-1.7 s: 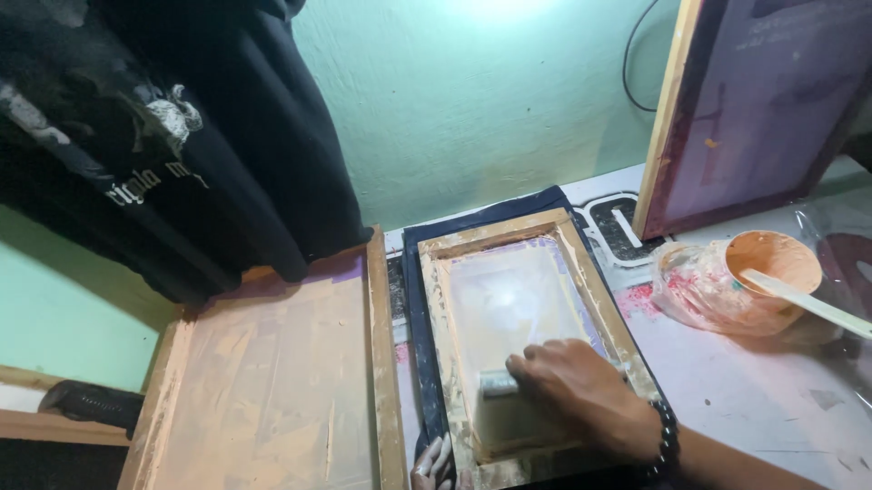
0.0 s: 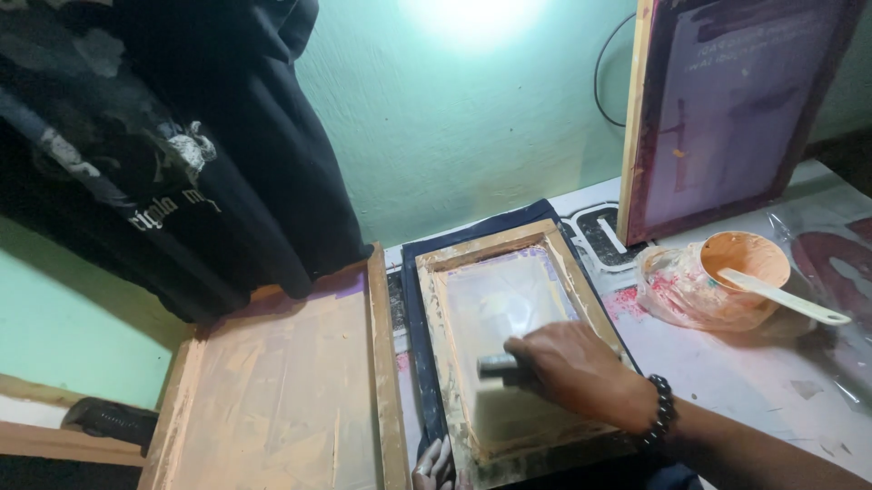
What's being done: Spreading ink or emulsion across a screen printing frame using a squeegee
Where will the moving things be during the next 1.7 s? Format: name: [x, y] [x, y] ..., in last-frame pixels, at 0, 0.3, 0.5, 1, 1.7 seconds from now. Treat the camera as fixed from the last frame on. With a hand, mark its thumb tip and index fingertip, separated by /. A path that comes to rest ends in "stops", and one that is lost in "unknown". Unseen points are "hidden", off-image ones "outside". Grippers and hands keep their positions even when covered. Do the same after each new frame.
small gray squeegee: [544, 361] [530, 341] [543, 392] [497, 279] [554, 435]
left hand: [438, 468]/[440, 445] [466, 470]/[441, 443] [463, 472]/[435, 451] [466, 474]/[442, 450] [454, 463]/[435, 440]
right hand: [518, 375]/[513, 362] [522, 352]/[506, 337] [534, 400]/[520, 396] [499, 278]/[491, 284] outside/[528, 426]

